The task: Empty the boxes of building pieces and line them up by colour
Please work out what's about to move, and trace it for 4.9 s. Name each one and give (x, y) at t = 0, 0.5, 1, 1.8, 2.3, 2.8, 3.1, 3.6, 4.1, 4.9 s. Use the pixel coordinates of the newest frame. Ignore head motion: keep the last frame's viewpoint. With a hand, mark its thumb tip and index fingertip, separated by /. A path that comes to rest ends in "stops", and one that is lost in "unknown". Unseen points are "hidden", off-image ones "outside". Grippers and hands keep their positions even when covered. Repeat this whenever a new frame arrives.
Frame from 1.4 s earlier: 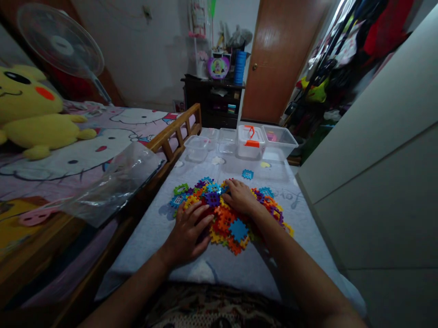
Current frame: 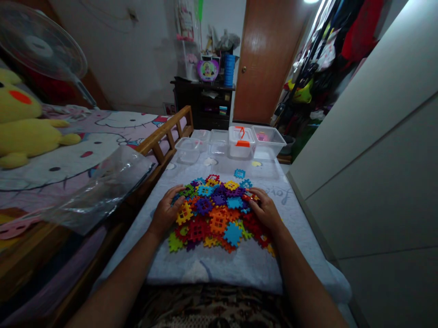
light blue square piece: (240, 173) (240, 173) (240, 173) (240, 173) (240, 173) (240, 173) (240, 173) (240, 173) (240, 173) (248, 178)
light blue square piece: (245, 184) (247, 186) (247, 186) (247, 185) (249, 185) (256, 186) (258, 186) (261, 183) (241, 174) (249, 178)
right hand: (251, 200)/(247, 192) (272, 192)/(268, 192) (271, 195)/(268, 194) (252, 188)/(249, 182) (254, 185)/(253, 182) (259, 192)/(257, 185) (262, 192)/(258, 180) (257, 186)/(255, 179) (244, 179)/(239, 177) (250, 182)/(249, 172)

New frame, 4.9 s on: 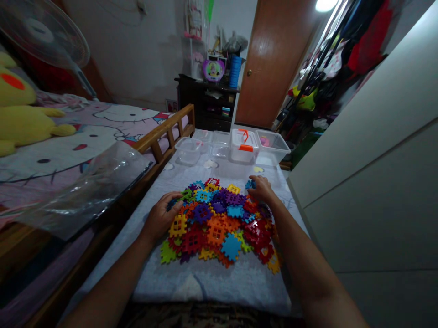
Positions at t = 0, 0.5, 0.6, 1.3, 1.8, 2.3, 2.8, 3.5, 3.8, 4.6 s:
light blue square piece: (250, 185) (264, 192) (264, 192) (273, 182) stops
light blue square piece: (250, 184) (266, 191) (266, 191) (273, 181) (272, 182) hidden hidden hidden hidden hidden
yellow window piece: (234, 190) (234, 190) (234, 190) (234, 190) (234, 190) (234, 190) (233, 189) (261, 192) stops
right hand: (251, 188)/(250, 178) (266, 197)/(263, 185) (264, 197)/(262, 185) (272, 188)/(271, 178) (274, 190)/(270, 180) (270, 187)/(267, 172) (233, 196)/(229, 191) (261, 191)/(259, 186) (261, 192)/(257, 185) (263, 194)/(261, 183)

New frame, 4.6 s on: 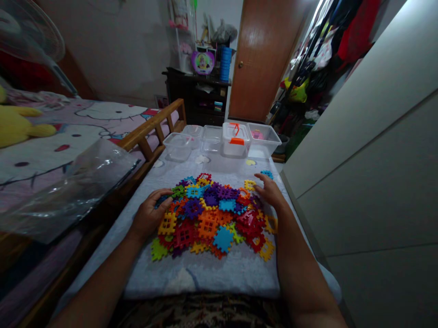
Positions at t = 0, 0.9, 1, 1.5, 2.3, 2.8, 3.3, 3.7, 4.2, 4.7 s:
yellow window piece: (250, 185) (250, 186) (250, 186) (250, 186) (250, 186) (249, 185) (252, 175) stops
yellow open frame piece: (271, 224) (274, 211) (274, 205) (275, 204) (253, 183) (252, 185) (252, 175) stops
right hand: (255, 186)/(253, 176) (275, 211)/(274, 209) (276, 203)/(275, 204) (274, 210)/(270, 198) (252, 189)/(250, 180) (251, 191)/(247, 179) (252, 182)/(252, 171) (259, 176)/(257, 162) (256, 181)/(252, 173) (262, 177)/(257, 165)

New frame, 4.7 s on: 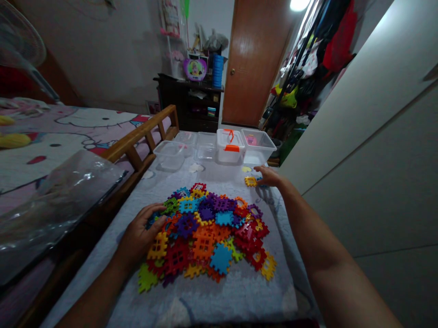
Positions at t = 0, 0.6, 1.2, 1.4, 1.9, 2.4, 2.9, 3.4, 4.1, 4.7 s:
left hand: (165, 216)/(165, 211) (165, 216)/(165, 211) (165, 216)/(165, 211) (165, 216)/(166, 210) (164, 217)/(166, 212) (190, 192)/(191, 188) (207, 190)/(204, 191) (203, 195)/(204, 191) (167, 201)/(168, 199) (159, 202)/(161, 201)
right hand: (258, 184)/(253, 171) (266, 189)/(260, 179) (252, 187)/(247, 179) (252, 187)/(248, 175) (231, 208)/(228, 199) (240, 202)/(234, 195) (243, 199)/(242, 195) (244, 198)/(242, 195) (247, 206)/(246, 197) (246, 205)/(246, 204)

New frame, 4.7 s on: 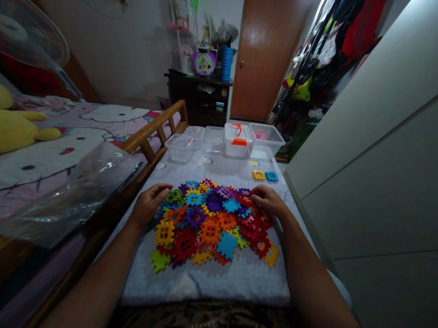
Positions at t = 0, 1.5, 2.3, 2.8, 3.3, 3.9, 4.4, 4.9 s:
red square piece: hidden (245, 201) (253, 190) (250, 191) (250, 191) (252, 185) (250, 189) (254, 187)
right hand: (252, 197)/(251, 196) (246, 206)/(243, 205) (256, 185)/(256, 182) (250, 191)/(249, 187) (247, 197)/(247, 187) (252, 192)/(252, 184) (249, 194)/(248, 188) (255, 192)/(252, 187)

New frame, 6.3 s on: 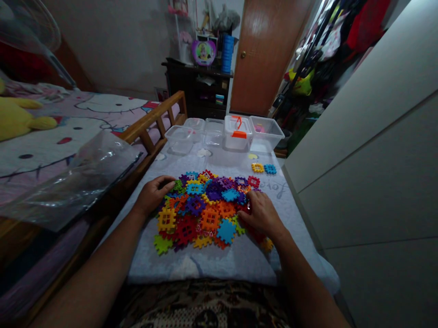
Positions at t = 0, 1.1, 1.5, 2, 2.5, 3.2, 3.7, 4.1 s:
red square piece: (254, 182) (254, 180) (253, 180) (248, 165) stops
purple square piece: (241, 182) (241, 182) (241, 182) (241, 182) (241, 182) (241, 182) (242, 181) (258, 186)
right hand: (241, 211)/(245, 203) (253, 185)/(254, 176) (252, 186)/(253, 178) (248, 171)/(247, 161) (249, 164)/(247, 153) (246, 172)/(243, 162) (241, 188)/(236, 178) (255, 191)/(252, 180)

